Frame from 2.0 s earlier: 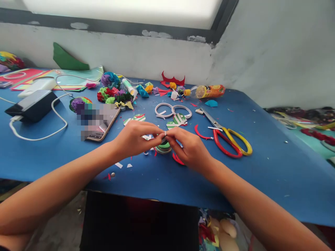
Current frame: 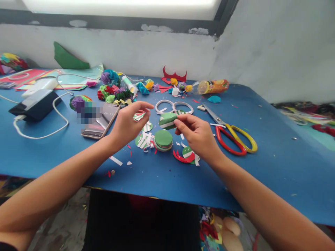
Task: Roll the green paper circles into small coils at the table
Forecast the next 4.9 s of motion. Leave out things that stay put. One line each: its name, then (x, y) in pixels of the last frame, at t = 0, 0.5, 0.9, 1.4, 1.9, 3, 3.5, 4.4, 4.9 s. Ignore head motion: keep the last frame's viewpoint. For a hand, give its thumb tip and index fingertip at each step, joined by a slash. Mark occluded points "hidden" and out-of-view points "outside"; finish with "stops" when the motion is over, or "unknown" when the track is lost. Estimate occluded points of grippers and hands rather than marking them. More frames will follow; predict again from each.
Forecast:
green paper circle with white tape strips: (168, 121) (165, 127) (167, 127) (165, 133) (164, 134) (168, 119) (167, 120) (165, 134) (166, 133)
left hand: (150, 115)/(154, 109) (163, 130)/(162, 128) (163, 131)/(164, 127) (162, 133)/(164, 132) (163, 135)/(164, 134) (149, 114)/(146, 117) (159, 119)/(161, 117) (164, 130)/(162, 127) (163, 132)/(164, 130)
right hand: (175, 121)/(173, 122) (166, 134)/(164, 126) (167, 133)/(165, 131) (167, 135)/(164, 134) (166, 136)/(163, 135) (174, 125)/(174, 125) (174, 123)/(173, 123) (167, 134)/(164, 132) (167, 133)/(164, 129)

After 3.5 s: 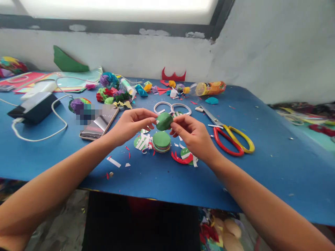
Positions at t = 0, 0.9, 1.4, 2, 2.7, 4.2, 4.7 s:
green paper circle with white tape strips: (164, 121) (163, 136) stops
left hand: (156, 121)/(158, 118) (161, 131)/(159, 128) (161, 133)/(161, 131) stops
right hand: (171, 124)/(171, 125) (164, 135)/(161, 134) stops

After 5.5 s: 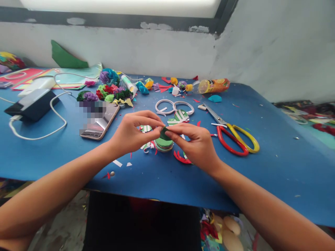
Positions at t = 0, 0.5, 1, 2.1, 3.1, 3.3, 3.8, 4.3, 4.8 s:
green paper circle with white tape strips: (165, 134) (167, 134) (169, 132) (166, 127) (167, 127) (168, 120) (169, 129) (168, 132) (165, 137)
left hand: (163, 129)/(165, 129) (166, 129)/(166, 127) (166, 132)/(163, 133) (167, 134)/(166, 134) (166, 129)/(164, 129) (162, 123)/(160, 122) (162, 129)/(161, 129) (160, 135)/(163, 134) (157, 140)/(158, 142)
right hand: (168, 135)/(162, 131) (169, 132)/(166, 128) (170, 132)/(168, 129) (171, 133)/(167, 131) (176, 125)/(172, 125) (184, 117)/(180, 113) (175, 121)/(172, 122) (172, 129)/(172, 125) (169, 132)/(169, 128)

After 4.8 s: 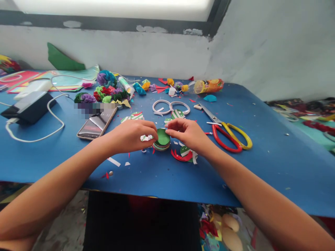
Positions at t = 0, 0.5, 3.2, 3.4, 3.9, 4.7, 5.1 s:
green paper circle with white tape strips: (136, 116) (136, 116) (135, 116) (143, 122) (154, 109) (152, 108) (149, 105)
left hand: (154, 139)/(155, 141) (157, 141)/(156, 142) (148, 119)/(145, 110) (150, 122)/(148, 112) (155, 114)/(154, 118) (152, 117)/(150, 115) (148, 111)/(146, 111)

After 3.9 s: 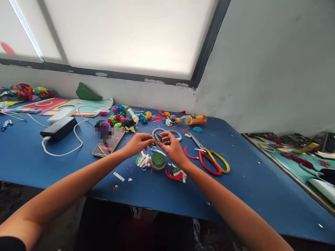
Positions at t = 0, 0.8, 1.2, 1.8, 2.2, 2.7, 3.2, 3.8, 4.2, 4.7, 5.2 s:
green paper circle with white tape strips: (157, 139) (156, 140) (155, 137) (155, 137) (154, 138) (151, 135) (154, 139) (154, 142) (155, 147) (155, 150) (156, 150)
left hand: (157, 140)/(156, 143) (155, 143)/(153, 141) (153, 139)/(151, 138) (151, 138)/(150, 136) (152, 139)/(149, 137) (149, 136)/(147, 133) (152, 138)/(151, 138) (155, 144)/(154, 141) (155, 149)/(157, 144) (154, 153)/(160, 148) (155, 152)/(160, 147)
right hand: (158, 141)/(159, 136) (159, 146)/(158, 142) (158, 146)/(161, 144) (161, 143)/(161, 141) (157, 149)/(156, 149) (161, 144)/(160, 148) (166, 140)/(170, 132) (158, 148)/(157, 143) (158, 150)/(155, 148) (158, 153)/(154, 152) (158, 152)/(155, 152)

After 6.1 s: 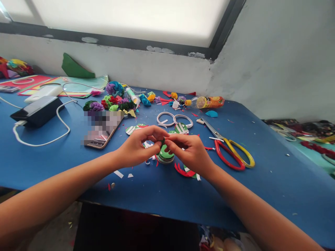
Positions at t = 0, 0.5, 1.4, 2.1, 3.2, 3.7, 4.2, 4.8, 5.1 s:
green paper circle with white tape strips: (163, 143) (164, 146) (164, 146) (163, 142) (163, 143) (164, 146) (165, 142) (169, 130) (165, 136)
left hand: (162, 143)/(168, 137) (161, 143)/(167, 137) (164, 136)/(162, 132) (163, 137)/(164, 138) (161, 141)/(164, 134) (161, 142)/(164, 140) (164, 139)/(162, 134) (151, 122)/(150, 120) (156, 129)/(154, 125)
right hand: (166, 144)/(159, 141) (166, 143)/(160, 141) (167, 140)/(167, 133) (169, 143)/(166, 138) (167, 143)/(166, 136) (166, 143)/(165, 136) (167, 142)/(166, 135) (177, 128)/(179, 126) (173, 131)/(175, 128)

